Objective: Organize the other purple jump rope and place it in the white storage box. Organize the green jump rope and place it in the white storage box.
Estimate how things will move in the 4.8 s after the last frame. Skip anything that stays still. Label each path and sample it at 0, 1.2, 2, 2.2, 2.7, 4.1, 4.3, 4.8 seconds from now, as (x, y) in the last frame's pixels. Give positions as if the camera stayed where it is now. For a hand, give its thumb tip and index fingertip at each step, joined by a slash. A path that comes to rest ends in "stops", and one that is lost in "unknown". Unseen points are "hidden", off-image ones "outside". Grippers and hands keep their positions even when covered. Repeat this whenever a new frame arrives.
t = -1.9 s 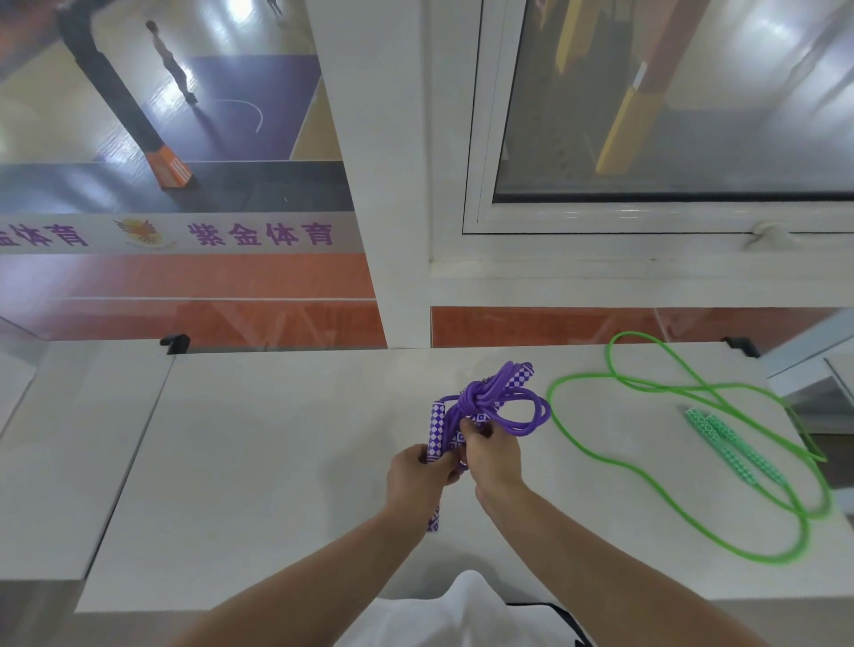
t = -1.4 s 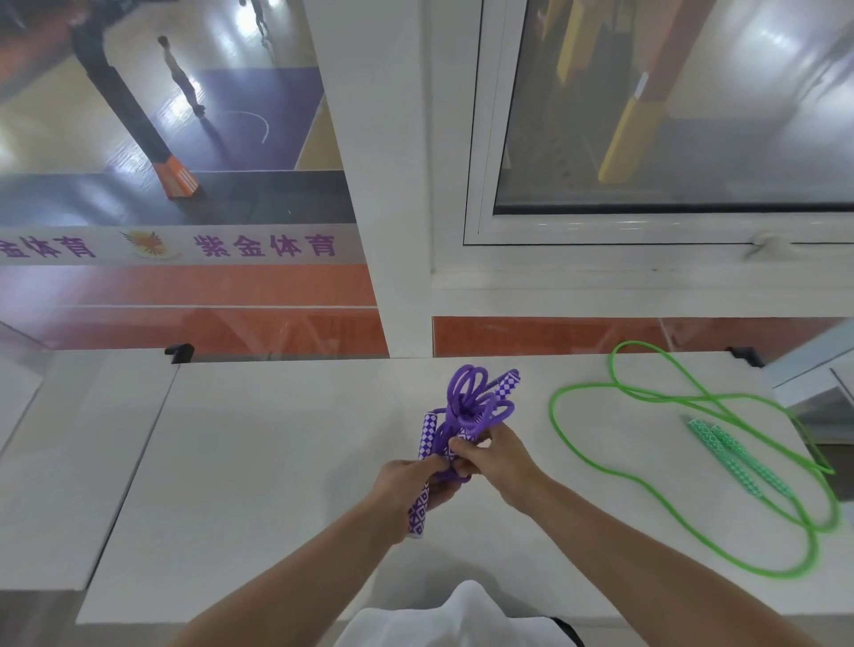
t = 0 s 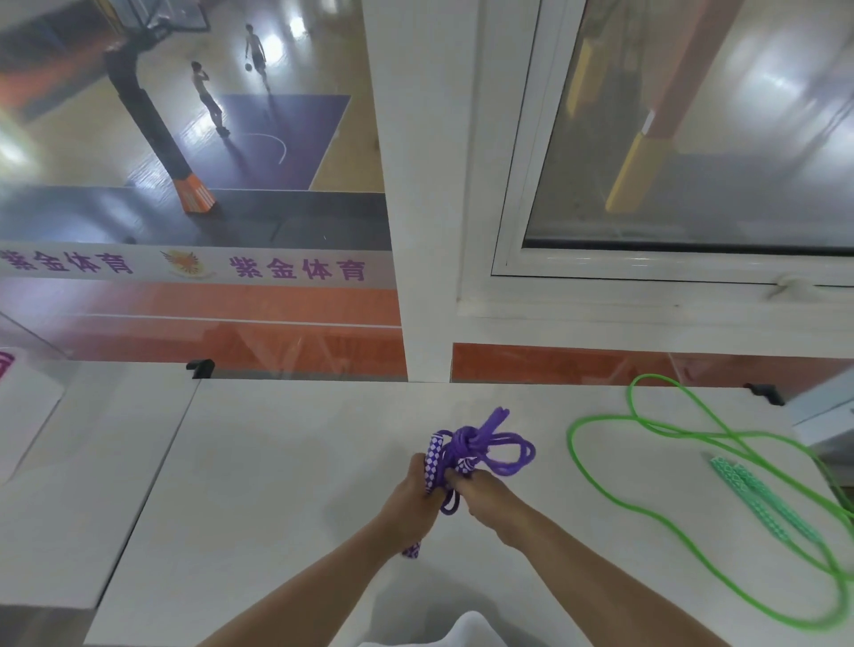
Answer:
purple jump rope with patterned handles: (460, 454) (48, 589) outside outside outside outside outside outside
left hand: (439, 489)/(435, 473) (68, 608)/(95, 593) outside outside outside outside outside outside
right hand: (451, 470)/(443, 481) (62, 596)/(97, 573) outside outside outside outside outside outside/(11, 501)

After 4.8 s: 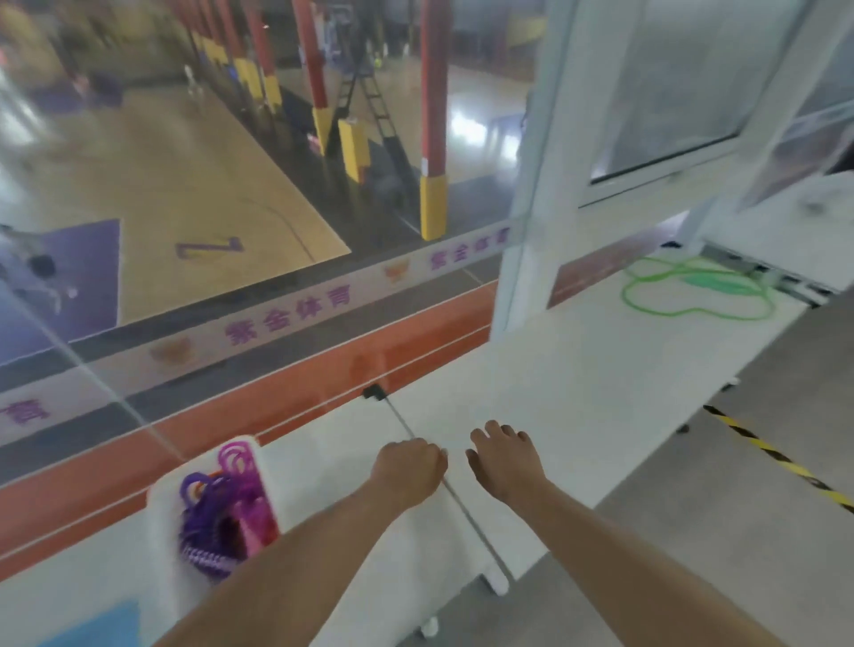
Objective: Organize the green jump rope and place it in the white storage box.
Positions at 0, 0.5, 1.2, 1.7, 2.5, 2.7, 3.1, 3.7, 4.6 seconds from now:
green jump rope: (701, 287) (701, 287) (701, 287) (701, 287) (696, 289) (709, 273) (708, 248) (706, 241) (701, 253)
left hand: (434, 453)/(428, 468) (725, 396)/(704, 404) (785, 298)/(792, 305) (781, 261)/(775, 269) (717, 302)/(718, 296) (715, 274)/(709, 277) (696, 246)/(692, 253) (711, 236)/(709, 239) (688, 240)/(693, 242)
right hand: (470, 447)/(477, 437) (794, 411)/(790, 417) outside outside/(839, 278) (750, 292)/(740, 294) (747, 267)/(749, 273) (733, 232)/(732, 238) (726, 227)/(732, 231) (731, 239)/(739, 244)

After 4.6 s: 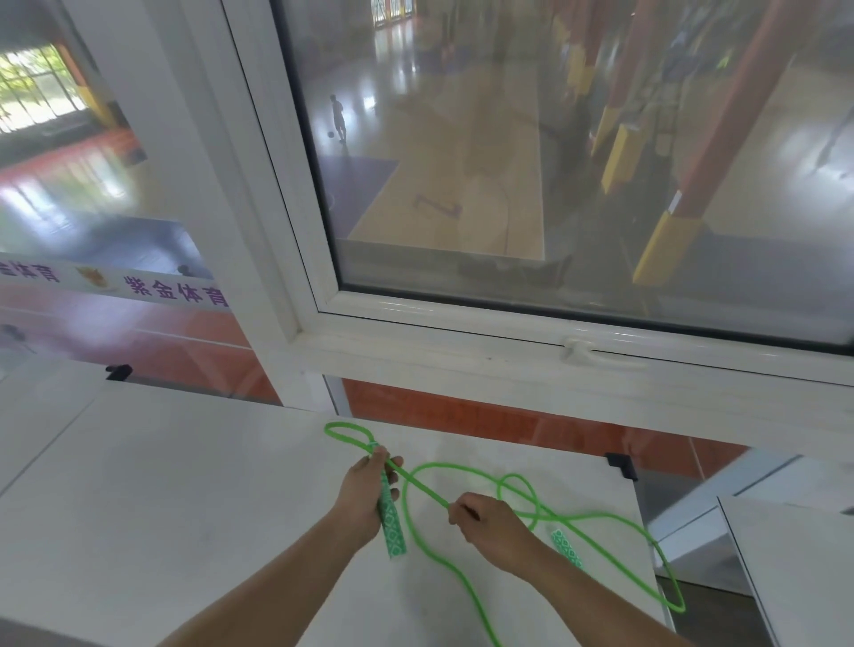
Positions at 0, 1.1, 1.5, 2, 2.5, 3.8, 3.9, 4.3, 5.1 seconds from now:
green jump rope: (434, 491) (424, 487) (422, 489) (417, 488) (388, 475) (409, 520) (415, 523) (413, 513) (405, 495)
left hand: (385, 451)/(394, 461) (395, 488)/(394, 493) (401, 499)/(391, 505) (429, 486)/(429, 498) (347, 446)/(352, 457) (419, 495)/(417, 520) (431, 505)/(432, 524) (417, 515)/(418, 528) (414, 481)/(416, 496)
right hand: (452, 508)/(452, 529) (470, 481)/(478, 496) (478, 480)/(470, 493) (436, 496)/(440, 517) (508, 491)/(501, 505) (436, 500)/(447, 518) (438, 491)/(445, 508) (463, 487)/(476, 504) (435, 490)/(431, 503)

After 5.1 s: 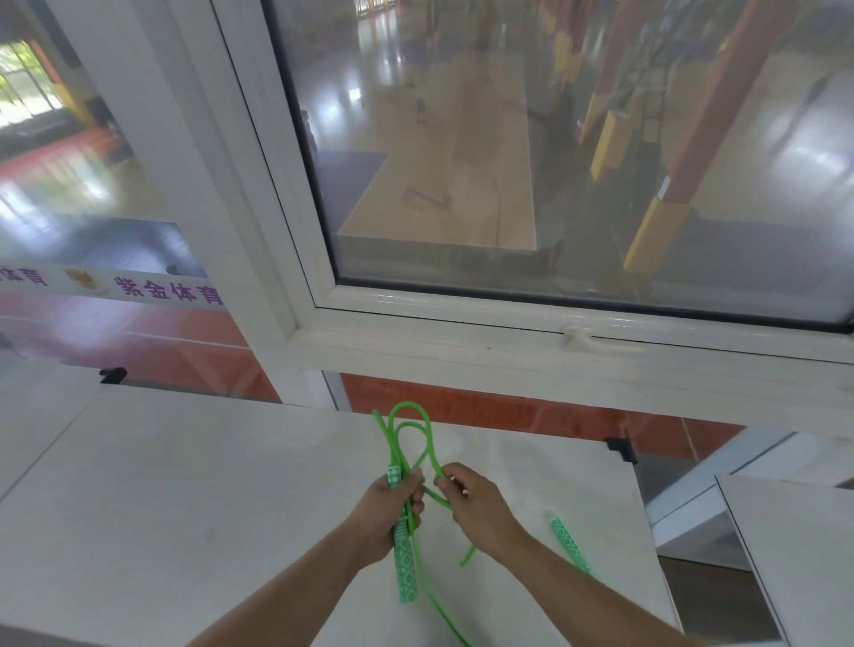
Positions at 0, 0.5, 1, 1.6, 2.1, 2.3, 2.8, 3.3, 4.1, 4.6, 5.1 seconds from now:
green jump rope: (411, 487) (400, 480) (392, 477) (378, 480) (336, 452) (316, 432) (267, 438) (153, 518) (250, 513) (349, 528) (409, 539)
left hand: (420, 473)/(422, 487) (415, 463)/(418, 477) (403, 446)/(407, 457) (376, 438)/(376, 447) (332, 411)/(329, 423) (305, 389)/(303, 398) (254, 396)/(253, 408) (135, 473)/(136, 485) (246, 465)/(247, 477) (366, 506)/(368, 515) (421, 566)/(412, 573)
right hand: (441, 480)/(438, 493) (444, 527)/(445, 539) (437, 522)/(443, 494) (434, 513)/(429, 526) (529, 509)/(510, 495) (554, 507)/(530, 485) (516, 524)/(511, 469) (526, 494)/(515, 505) (396, 556)/(394, 571) (428, 482)/(415, 497) (449, 463)/(437, 480)

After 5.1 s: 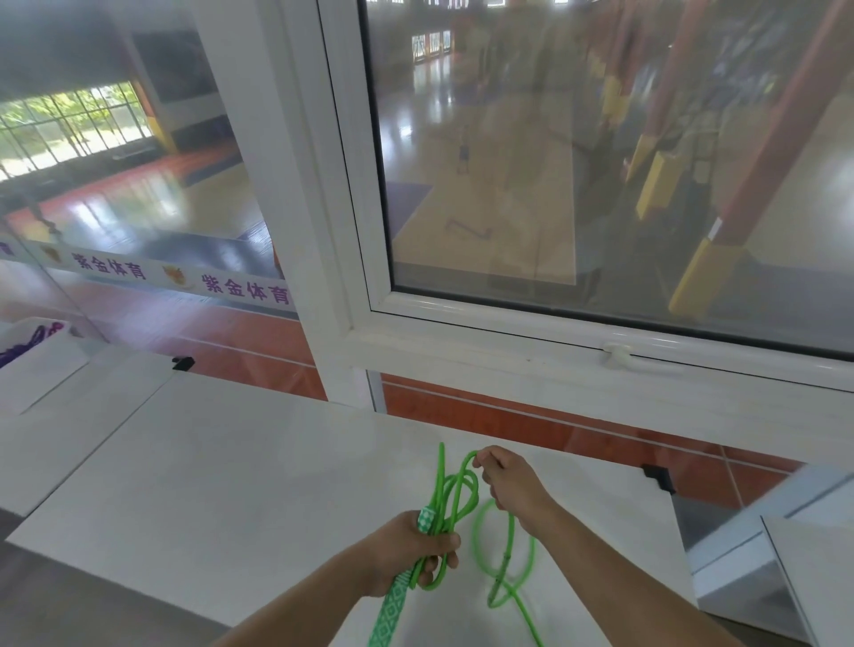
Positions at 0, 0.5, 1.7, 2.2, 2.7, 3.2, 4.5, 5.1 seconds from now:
green jump rope: (447, 520) (385, 495) (420, 505) (334, 463) (415, 479) (370, 448) (344, 454) (420, 464)
left hand: (458, 544)/(449, 550) (400, 463)/(395, 474) (429, 494)/(440, 509) (344, 442)/(343, 450) (429, 468)/(429, 487) (381, 434)/(383, 439) (360, 438)/(358, 445) (441, 464)/(435, 480)
right hand: (487, 457)/(476, 471) (450, 528)/(455, 550) (458, 483)/(448, 499) (509, 486)/(503, 502) (439, 500)/(432, 515) (457, 499)/(451, 516) (508, 461)/(496, 469) (438, 487)/(429, 502)

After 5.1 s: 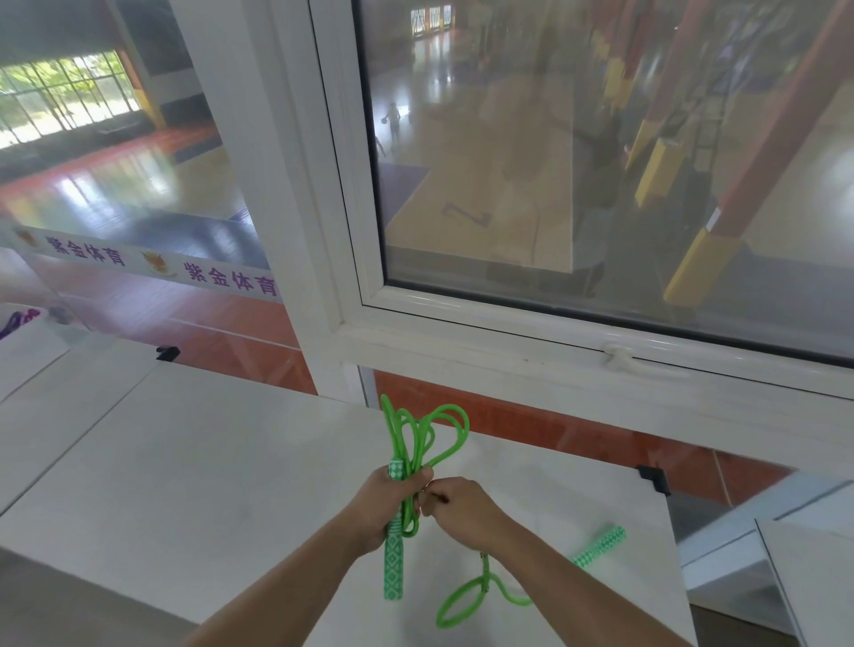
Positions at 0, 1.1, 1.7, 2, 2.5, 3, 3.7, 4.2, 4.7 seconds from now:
green jump rope: (411, 474) (377, 439) (377, 438) (402, 448) (428, 480) (417, 479) (415, 487) (504, 541) (442, 441)
left hand: (433, 474)/(427, 490) (390, 417)/(385, 425) (389, 424)/(388, 430) (423, 453)/(424, 461) (449, 493)/(448, 497) (390, 505)/(386, 500) (408, 523)/(402, 517) (471, 555)/(462, 553) (442, 468)/(438, 468)
right hand: (429, 498)/(419, 515) (410, 510)/(406, 495) (451, 488)/(444, 504) (455, 478)/(448, 494) (446, 477)/(461, 493) (468, 477)/(467, 483) (449, 476)/(448, 480) (460, 467)/(462, 476) (464, 487)/(458, 509)

